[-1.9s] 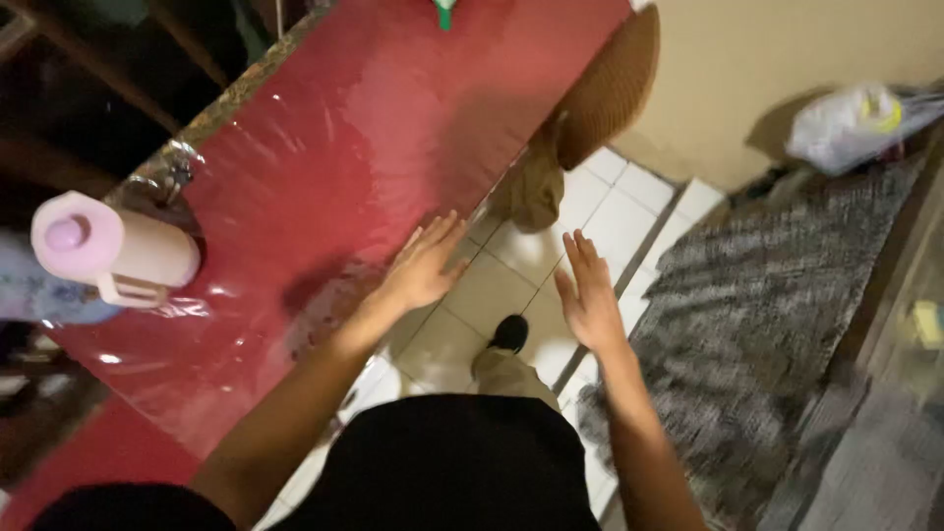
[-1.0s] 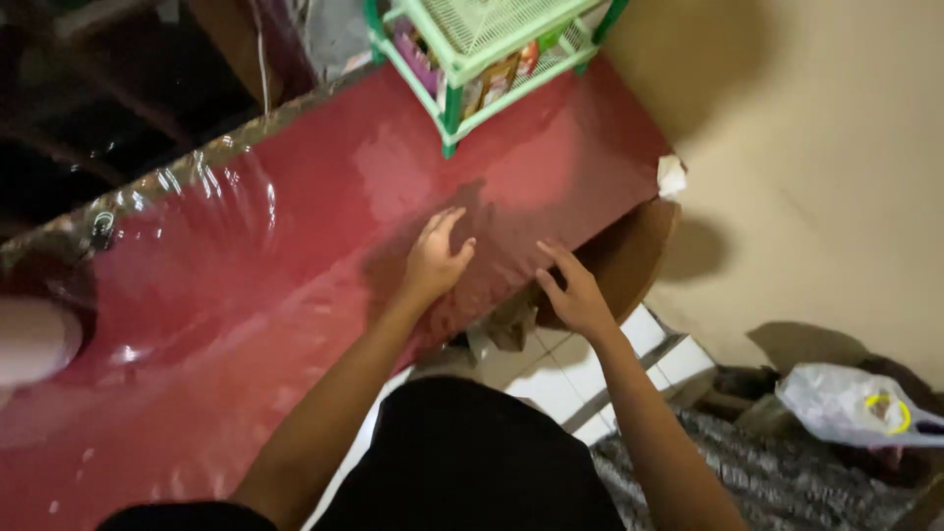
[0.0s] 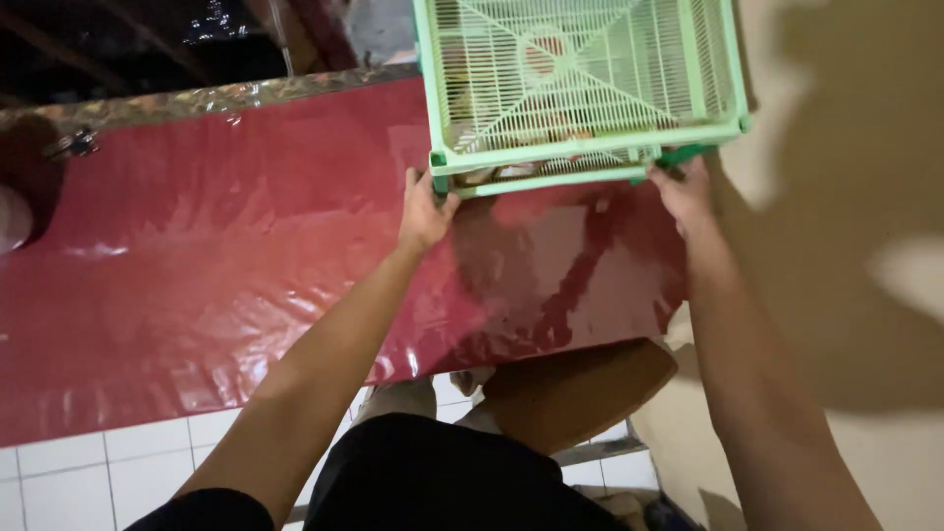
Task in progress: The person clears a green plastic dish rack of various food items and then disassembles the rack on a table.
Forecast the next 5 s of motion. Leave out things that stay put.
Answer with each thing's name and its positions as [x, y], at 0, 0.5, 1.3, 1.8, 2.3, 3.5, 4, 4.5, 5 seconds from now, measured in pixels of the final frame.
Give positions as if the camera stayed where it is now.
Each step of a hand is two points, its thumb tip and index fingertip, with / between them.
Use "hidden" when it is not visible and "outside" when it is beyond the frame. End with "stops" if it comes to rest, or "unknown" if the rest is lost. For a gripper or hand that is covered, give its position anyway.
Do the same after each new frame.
green plastic tiered rack: [575, 81] [471, 76] [466, 96] stops
red tea box: hidden hidden hidden hidden hidden [511, 229] [550, 248] [643, 271] [768, 169]
white jar with red-labelled lid: [544, 55] [460, 74] [458, 80] [456, 86] stops
left hand: [452, 196]/[444, 174] [375, 211]/[370, 200] [365, 217]/[359, 206] [371, 219]/[360, 209] [425, 273]/[417, 244] [471, 213]/[472, 202] [514, 225]/[522, 215] [600, 250]/[616, 231] [678, 209]/[675, 187]
right hand: [649, 167]/[673, 145] [577, 181]/[588, 177] [580, 191]/[588, 177] [577, 193]/[586, 170] [497, 225]/[508, 205] [545, 216]/[538, 200] [580, 251]/[586, 228] [617, 295]/[640, 268] [740, 191]/[765, 171]

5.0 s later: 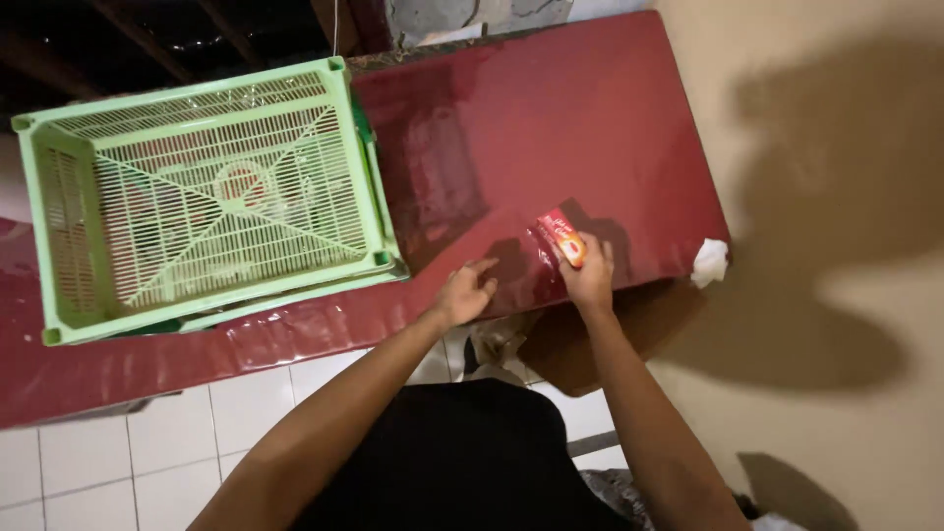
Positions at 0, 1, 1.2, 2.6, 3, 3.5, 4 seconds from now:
red tea box: [561, 239] [528, 160] [503, 138] [510, 130] stops
left hand: [493, 282]/[495, 259] [496, 248]/[488, 220] [485, 253]/[482, 216] [218, 342]/[207, 315] [205, 344]/[203, 320] [264, 294]/[279, 287] [298, 327]/[293, 290]
right hand: [561, 255]/[578, 234] [538, 177]/[540, 144] [525, 148]/[512, 116] [243, 294]/[261, 265] [279, 284]/[282, 264] [294, 301]/[309, 280] [335, 313]/[338, 314]

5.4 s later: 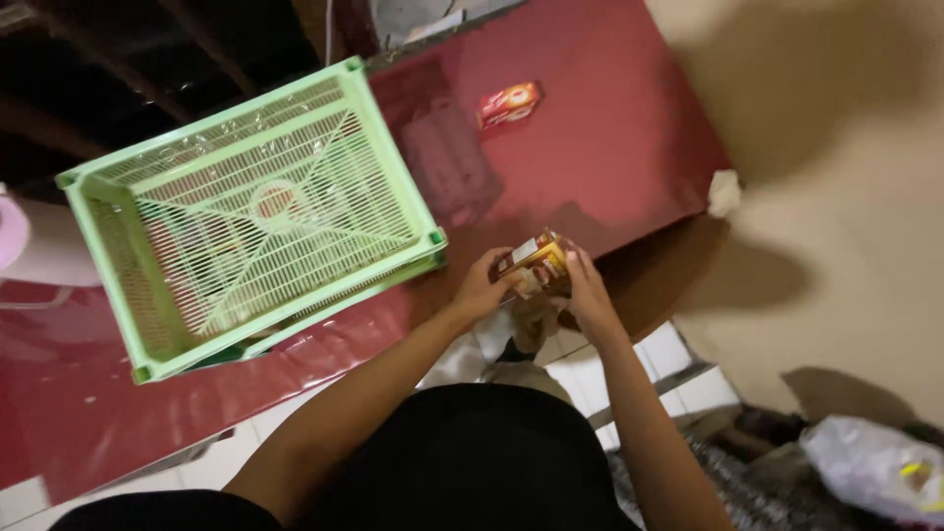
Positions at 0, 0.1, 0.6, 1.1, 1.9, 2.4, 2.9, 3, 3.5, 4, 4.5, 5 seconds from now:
yellow-brown carton: [534, 264] [551, 243] [569, 174] [571, 71] stops
clear plastic cup with contents: hidden hidden hidden hidden hidden hidden hidden hidden hidden [219, 353] [249, 356] [401, 354]
left hand: [520, 275]/[515, 254] [537, 258]/[531, 234] [562, 194]/[540, 160] [546, 169]/[524, 145] [544, 205]/[533, 176] [460, 301]/[452, 281] [297, 341]/[282, 327] [271, 350]/[242, 334] [266, 367]/[227, 334] [260, 368]/[228, 330] [305, 348]/[265, 308] [428, 351]/[441, 328]
right hand: [572, 253]/[563, 240] [590, 232]/[592, 213] [584, 173]/[588, 136] [582, 73]/[582, 36] [583, 127]/[598, 91] [482, 277]/[474, 272] [379, 320]/[364, 309] [340, 326]/[330, 307] [253, 334]/[262, 305] [273, 325]/[293, 283] [313, 353]/[332, 296] [457, 351]/[465, 299]

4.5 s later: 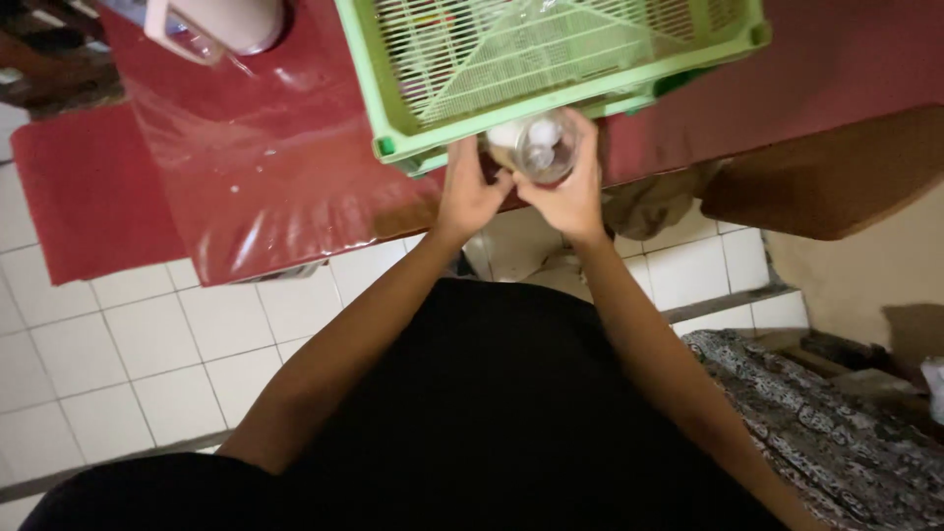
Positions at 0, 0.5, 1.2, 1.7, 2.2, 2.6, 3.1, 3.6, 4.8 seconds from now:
clear plastic cup with contents: [534, 148] [687, 189] [863, 169] [889, 108] outside outside outside outside outside
left hand: [509, 170]/[481, 110] [669, 196]/[661, 177] [849, 200]/[832, 154] [833, 91]/[846, 88] [892, 43]/outside outside outside [801, 105]/[789, 85] [529, 150]/[518, 135]
right hand: [518, 177]/[565, 109] [737, 196]/[716, 144] [942, 146]/[880, 129] [880, 124]/outside [912, 26]/outside outside outside [775, 118]/[768, 98] [559, 92]/[550, 84]

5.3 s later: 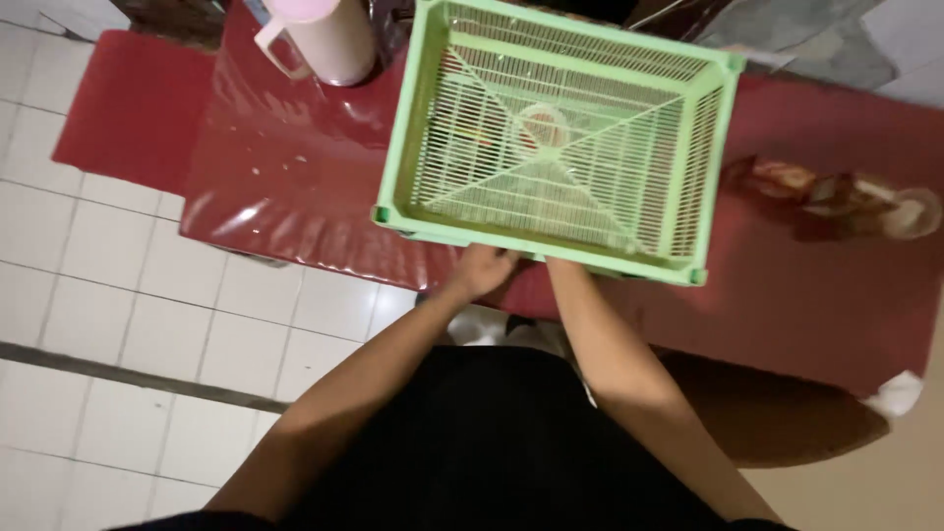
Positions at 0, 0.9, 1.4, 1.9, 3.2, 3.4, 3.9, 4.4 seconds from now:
silver foil packet: hidden [541, 276] [589, 327] [706, 380] [853, 360] [898, 343] [901, 282] [910, 252]
left hand: [517, 244]/[519, 230] [515, 245]/[522, 245] [583, 320]/[591, 297] [680, 365]/[682, 340] [827, 357]/[823, 337] [847, 334]/[836, 310] [835, 330]/[830, 322] [822, 330]/[808, 317]
right hand: [526, 187]/[529, 181] [571, 276]/[569, 265] [608, 339]/[610, 332] [722, 397]/[753, 381] [829, 372]/[823, 372] [875, 361]/[863, 358] [881, 306]/[886, 303] [881, 273]/[882, 270]

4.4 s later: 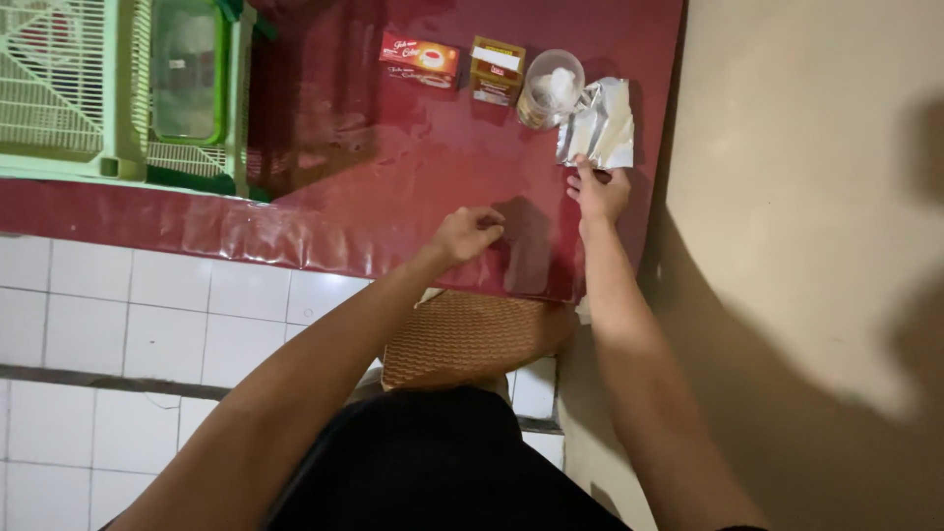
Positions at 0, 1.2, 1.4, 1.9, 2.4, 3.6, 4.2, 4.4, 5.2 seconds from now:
white jar with red-labelled lid: [44, 18] [44, 18] [44, 18] [44, 18] [44, 18] [122, 131] [42, 216] [62, 270] [476, 282]
left hand: [499, 228]/[500, 217] [231, 269]/[239, 258] [190, 286]/[196, 273] [100, 228]/[100, 213] [31, 156]/[24, 134] [116, 164]/[127, 161] [49, 211]/[71, 176] [79, 276]/[113, 230] [446, 279]/[467, 239]
right hand: [580, 157]/[592, 155] [266, 253]/[269, 248] [229, 269]/[234, 257] [132, 216]/[151, 175] [131, 146]/[149, 117] [75, 155]/[97, 136] [60, 242]/[123, 207] [84, 294]/[176, 267] [451, 284]/[508, 271]

